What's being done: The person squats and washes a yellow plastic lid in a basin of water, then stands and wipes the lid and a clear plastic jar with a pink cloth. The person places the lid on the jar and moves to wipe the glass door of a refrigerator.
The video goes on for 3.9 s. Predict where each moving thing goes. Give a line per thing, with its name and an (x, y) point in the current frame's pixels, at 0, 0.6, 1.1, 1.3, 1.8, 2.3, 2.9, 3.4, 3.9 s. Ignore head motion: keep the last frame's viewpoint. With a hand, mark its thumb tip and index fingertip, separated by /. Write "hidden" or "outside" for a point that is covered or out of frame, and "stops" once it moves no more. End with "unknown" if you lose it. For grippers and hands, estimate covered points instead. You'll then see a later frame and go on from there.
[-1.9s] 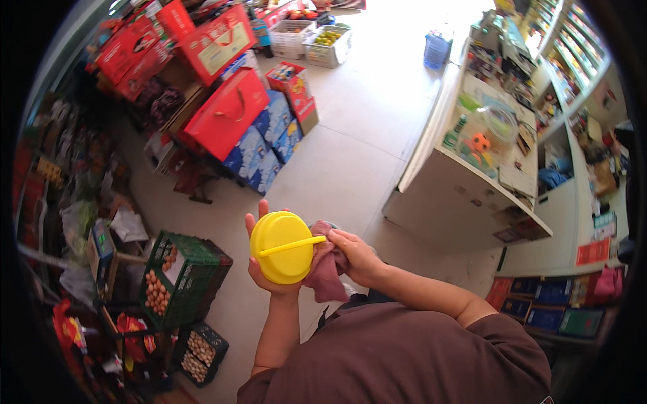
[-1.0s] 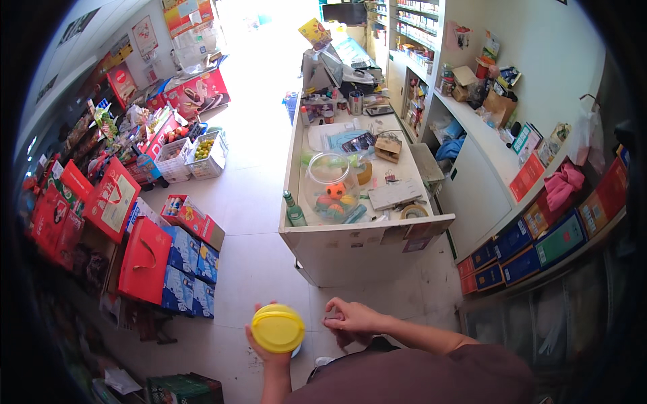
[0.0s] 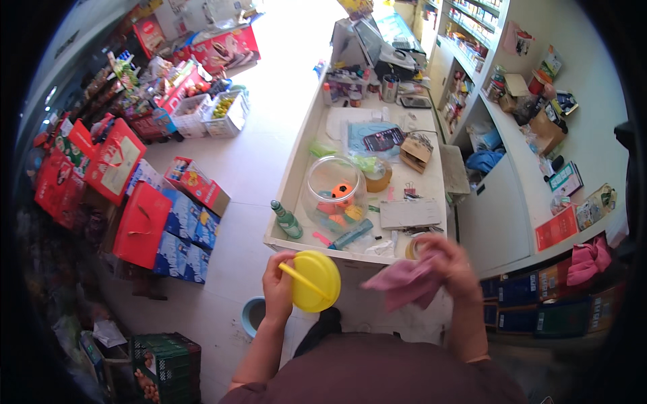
yellow plastic lid: (313, 281) (418, 236) (410, 250) (414, 242) stops
pink cloth: (407, 281) (514, 265) (515, 234) (489, 211) (353, 183) (312, 174) (353, 181) (324, 159) (360, 195)
left hand: (296, 261)/(300, 256) (408, 224)/(410, 216) (409, 248)/(411, 229) (407, 246)/(407, 227) (318, 198)/(298, 178) (317, 210)/(301, 180) (311, 206)/(304, 175) (309, 200)/(305, 171) (321, 198)/(313, 172)
right hand: (431, 260)/(422, 239) (563, 238)/(555, 230) (550, 206)/(541, 202) (513, 177)/(504, 175) (363, 205)/(363, 180) (325, 172)/(313, 175) (360, 203)/(353, 185) (335, 162)/(325, 162) (347, 228)/(357, 196)

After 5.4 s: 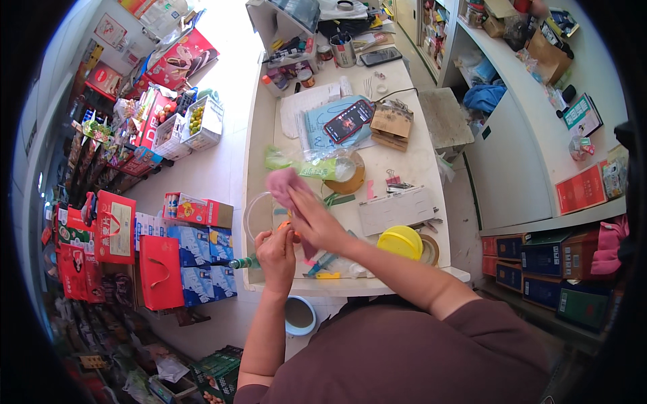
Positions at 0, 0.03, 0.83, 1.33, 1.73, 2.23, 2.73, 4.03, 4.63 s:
pink cloth: (286, 192) (297, 192) (293, 183) (294, 190) (305, 206) (290, 177) (278, 189) (279, 171) (309, 186)
clear plastic jar with toy balls: (285, 220) (285, 221) (280, 218) (279, 221) (277, 224) (278, 219) (262, 224) (258, 214) (249, 209)
left hand: (289, 232)/(293, 228) (288, 233)/(292, 229) (286, 226)/(287, 222) (266, 250)/(265, 231) (279, 242)/(280, 241) (292, 243)/(285, 240) (261, 248)/(254, 248) (230, 232)/(241, 230) (189, 242)/(198, 236)
right hand: (291, 220)/(287, 192) (294, 236)/(292, 203) (279, 221)/(277, 194) (292, 207)/(285, 191) (292, 243)/(293, 218) (286, 189)/(282, 181) (279, 203)/(273, 188) (268, 201)/(256, 183) (292, 174)/(288, 160)

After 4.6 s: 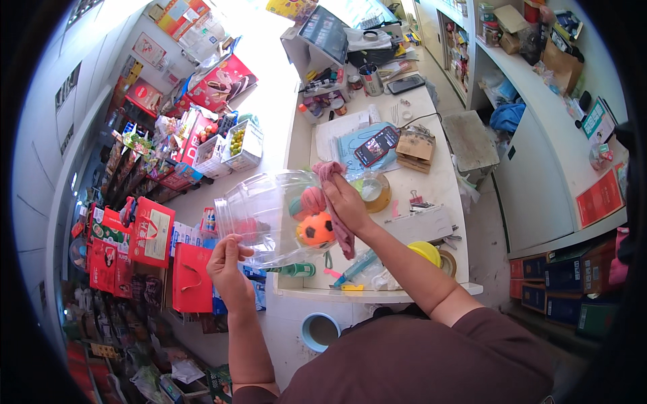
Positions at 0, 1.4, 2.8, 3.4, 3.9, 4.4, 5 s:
pink cloth: (334, 202) (290, 233) (255, 384) (276, 369) (275, 369) (255, 392) (247, 393)
clear plastic jar with toy balls: (281, 218) (235, 243) outside outside outside outside outside
left hand: (227, 240)/(236, 237) (197, 277)/(204, 271) outside outside outside outside outside
right hand: (319, 191)/(316, 180) (299, 267)/(291, 257) (223, 388)/(231, 395) (249, 368)/(254, 378) (256, 372)/(262, 374) outside/(262, 399) (252, 401)/(250, 398)

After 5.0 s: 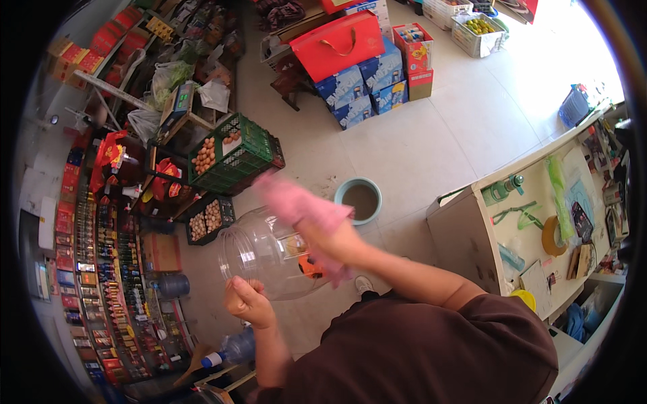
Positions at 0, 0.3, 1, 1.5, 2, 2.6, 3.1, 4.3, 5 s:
pink cloth: (303, 210) (356, 229) (289, 217) (291, 240) (298, 224) (292, 222) (330, 212) (302, 245) (358, 246)
clear plastic jar with toy balls: (278, 252) (293, 255) (302, 254) (328, 247) (321, 249) (323, 247) (298, 258) (320, 280) (303, 272)
left hand: (234, 277)/(259, 289) (255, 286)/(265, 295) (257, 273)/(281, 279) (268, 275)/(287, 278) (263, 277)/(286, 282) (261, 280)/(282, 283) (252, 283)/(273, 296) (285, 291)/(288, 305) (254, 297)/(268, 305)
right hand: (299, 227)/(296, 215) (335, 200)/(323, 203) (293, 250)/(286, 230) (285, 274)/(285, 252) (290, 263)/(283, 242) (276, 269)/(269, 246) (323, 217)/(319, 212) (281, 241)/(282, 249) (345, 234)/(334, 232)

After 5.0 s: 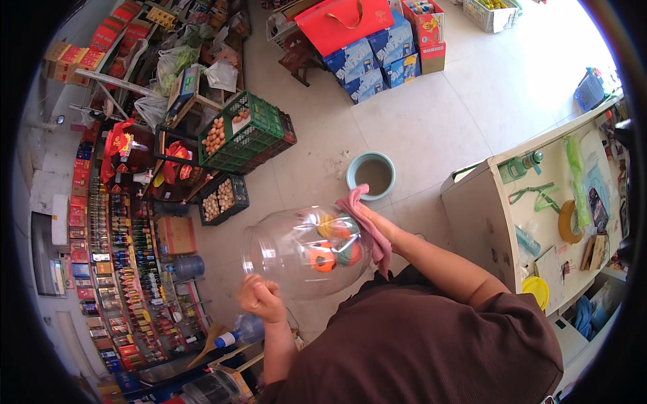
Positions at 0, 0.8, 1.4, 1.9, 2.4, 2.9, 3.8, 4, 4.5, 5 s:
pink cloth: (366, 224) (340, 218) (361, 212) (328, 225) (295, 245) (314, 219) (346, 210) (352, 215) (361, 214) (343, 203)
clear plastic jar with toy balls: (308, 252) (309, 253) (330, 265) (323, 270) (321, 250) (313, 266) (311, 267) (313, 272) (316, 272) (312, 261)
left hand: (257, 280)/(273, 287) (303, 272)/(299, 241) (330, 307)/(331, 242) (326, 305)/(324, 257) (320, 305)/(317, 258) (323, 306)/(314, 253) (285, 316)/(281, 264) (271, 321)/(289, 259) (301, 334)/(300, 260) (327, 316)/(309, 260)
right hand: (352, 211)/(341, 210) (344, 237)/(342, 230) (359, 208)/(352, 206) (334, 273)/(323, 256) (310, 275)/(295, 259) (308, 232)/(299, 227) (343, 215)/(338, 209) (351, 219)/(344, 213) (357, 216)/(349, 210) (341, 238)/(336, 232)

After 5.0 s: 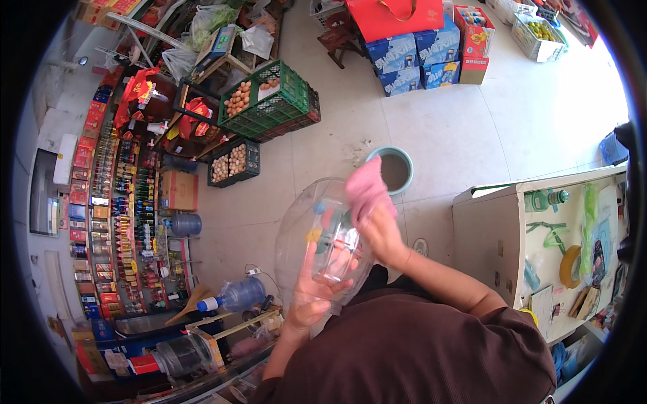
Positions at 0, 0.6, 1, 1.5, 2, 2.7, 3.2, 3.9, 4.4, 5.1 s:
pink cloth: (367, 192) (311, 236) (316, 210) (370, 197) (383, 203) (360, 191) (350, 201) (346, 202) (323, 219) (333, 194)
clear plastic jar with toy balls: (323, 245) (322, 231) (331, 232) (333, 245) (336, 251) (323, 255) (320, 253) (319, 255) (309, 259) (323, 258)
left hand: (328, 306)/(321, 244) (326, 290)/(317, 237) (322, 287)/(314, 237) (320, 307)/(333, 240) (311, 279)/(325, 247) (318, 241)/(321, 216) (288, 233)/(327, 211) (299, 237)/(333, 217) (291, 245)/(321, 222) (296, 234)/(331, 211)
right hand: (357, 228)/(354, 220) (323, 252)/(310, 233) (313, 254)/(312, 240) (361, 183)/(350, 186) (382, 189)/(367, 188) (355, 193)/(349, 191) (346, 218)/(347, 212) (349, 220)/(346, 202) (316, 256)/(314, 242) (333, 199)/(334, 204)

